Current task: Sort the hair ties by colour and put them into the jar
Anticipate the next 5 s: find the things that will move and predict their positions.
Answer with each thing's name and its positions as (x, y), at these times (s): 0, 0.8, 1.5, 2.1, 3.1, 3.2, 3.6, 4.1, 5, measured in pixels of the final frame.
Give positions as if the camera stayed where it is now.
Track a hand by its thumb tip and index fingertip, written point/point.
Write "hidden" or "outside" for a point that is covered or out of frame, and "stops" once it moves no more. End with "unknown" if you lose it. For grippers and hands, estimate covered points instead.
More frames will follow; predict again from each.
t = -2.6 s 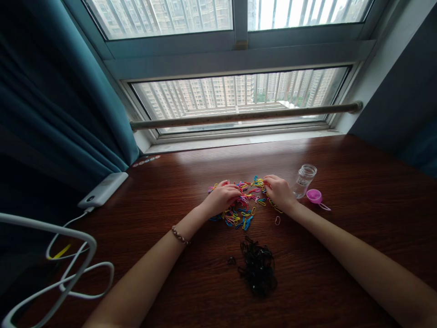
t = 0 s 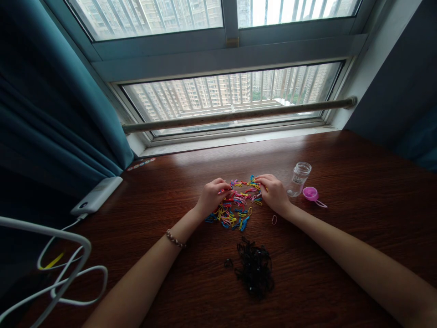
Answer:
small black hair tie: (230, 191) (246, 250) hidden hidden hidden hidden hidden hidden hidden
left hand: (232, 191)/(232, 190) (245, 251)/(245, 249) (238, 260)/(243, 264) (240, 273)/(248, 271) (240, 290)/(257, 284) (237, 265)/(247, 263) (217, 201)/(221, 190) (216, 199)/(215, 188) (220, 208)/(226, 206)
right hand: (261, 184)/(253, 184) (249, 200)/(246, 203) (254, 190)/(249, 184) (239, 190)/(231, 184) (245, 193)/(241, 184) (249, 192)/(243, 184) (229, 204)/(224, 192) (226, 199)/(216, 191) (243, 202)/(232, 193)

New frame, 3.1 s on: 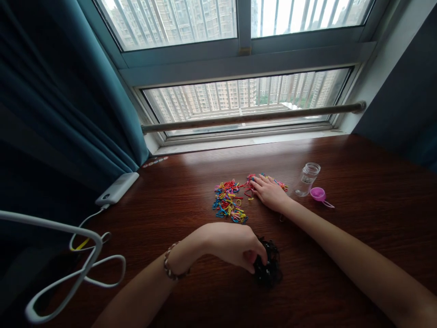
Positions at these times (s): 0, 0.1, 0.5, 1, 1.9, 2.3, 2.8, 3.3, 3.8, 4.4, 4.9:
pile of colourful hair ties: (242, 197) (241, 195) (251, 194) (250, 194) (249, 193) (249, 194) (248, 194) (247, 195) (247, 195) (250, 193) (251, 192)
small black hair tie: hidden hidden hidden hidden hidden hidden (237, 199) (239, 192) (253, 230) hidden hidden
left hand: (252, 274)/(267, 270) (249, 252)/(258, 252) (228, 197)/(231, 187) (226, 195)/(225, 185) (230, 203)/(236, 202) (224, 194)/(229, 190) (225, 195)/(231, 194) (223, 194)/(228, 193) (222, 194)/(226, 192) (223, 194)/(223, 196) (226, 198)/(229, 198)
right hand: (254, 191)/(250, 182) (258, 190)/(252, 182) (239, 200)/(233, 189) (236, 195)/(227, 188) (251, 199)/(242, 190) (253, 207)/(239, 199) (248, 202)/(236, 205) (245, 196)/(235, 184) (260, 233)/(251, 226) (245, 204)/(238, 201) (247, 212)/(240, 207)

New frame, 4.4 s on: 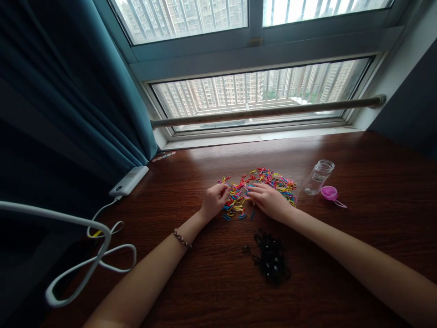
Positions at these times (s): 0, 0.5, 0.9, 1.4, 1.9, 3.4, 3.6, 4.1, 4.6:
left hand: (230, 189)/(230, 192) (233, 194)/(236, 194) (237, 195)/(242, 192) (236, 194)/(240, 190) (236, 194)/(240, 191) (237, 197)/(245, 193) (231, 190)/(235, 186) (236, 194)/(241, 183) (226, 184)/(230, 188)
right hand: (252, 200)/(245, 197) (255, 208)/(247, 203) (265, 192)/(255, 182) (266, 198)/(253, 188) (253, 199)/(247, 187) (269, 187)/(257, 181) (265, 189)/(255, 185) (268, 190)/(255, 182) (253, 207)/(242, 201)

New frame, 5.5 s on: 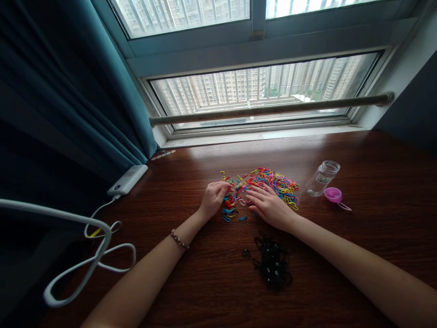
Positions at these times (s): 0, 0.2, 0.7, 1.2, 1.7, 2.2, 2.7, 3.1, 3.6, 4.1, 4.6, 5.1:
small black hair tie: hidden hidden hidden (245, 200) (255, 206) (256, 228) hidden hidden hidden hidden hidden hidden
small black hair tie: hidden hidden hidden hidden hidden hidden hidden hidden (228, 195) (227, 196) (234, 199) (245, 216)
left hand: (228, 186)/(233, 190) (231, 191)/(237, 195) (235, 202)/(236, 202) (244, 202)/(241, 200) (240, 203)/(239, 203) (237, 210)/(239, 211) (251, 230)/(255, 233) (226, 209)/(225, 201) (229, 189)/(230, 186) (224, 198)/(226, 198) (236, 202)/(234, 201) (247, 220)/(243, 211)
right hand: (252, 208)/(246, 199) (253, 206)/(247, 198) (253, 206)/(248, 202) (252, 205)/(245, 200) (259, 210)/(256, 209) (261, 225)/(256, 223) (261, 213)/(258, 213) (252, 223)/(241, 223) (249, 218)/(239, 209) (251, 210)/(248, 198) (256, 200)/(250, 194) (248, 218)/(244, 215)

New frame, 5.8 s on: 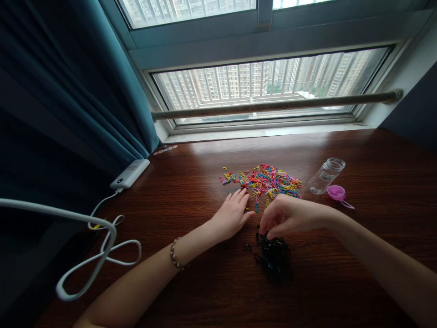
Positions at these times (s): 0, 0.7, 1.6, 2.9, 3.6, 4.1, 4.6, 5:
pile of colourful hair ties: (264, 184) (262, 186) (262, 185) (264, 186) (261, 189) (259, 188) (261, 187) (254, 189)
small black hair tie: hidden (245, 189) (249, 201) hidden hidden hidden hidden hidden
left hand: (254, 213)/(252, 196) (244, 198)/(249, 195) (249, 203)/(245, 199) (216, 173)/(225, 179) (234, 188)/(241, 184) (211, 171)/(219, 173) (229, 181)/(235, 176) (223, 177)/(228, 174)
right hand: (271, 238)/(262, 237) (263, 194)/(256, 194) (256, 207)/(252, 203) (231, 215)/(228, 197) (269, 208)/(264, 194) (248, 201)/(250, 185) (245, 189)/(236, 185) (261, 184)/(257, 175)

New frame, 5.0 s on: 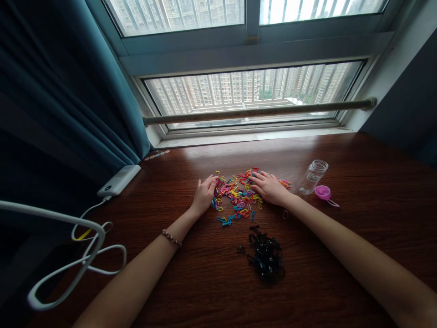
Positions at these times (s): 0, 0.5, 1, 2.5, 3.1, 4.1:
left hand: (215, 181)/(221, 178) (226, 193)/(230, 182) (218, 187)/(221, 187) (242, 218)/(254, 212) (241, 224)/(257, 224) (216, 182)/(205, 176)
right hand: (252, 187)/(249, 178) (237, 229)/(227, 216) (263, 217)/(253, 199) (269, 214)/(258, 207) (272, 203)/(261, 196) (274, 201)/(260, 197)

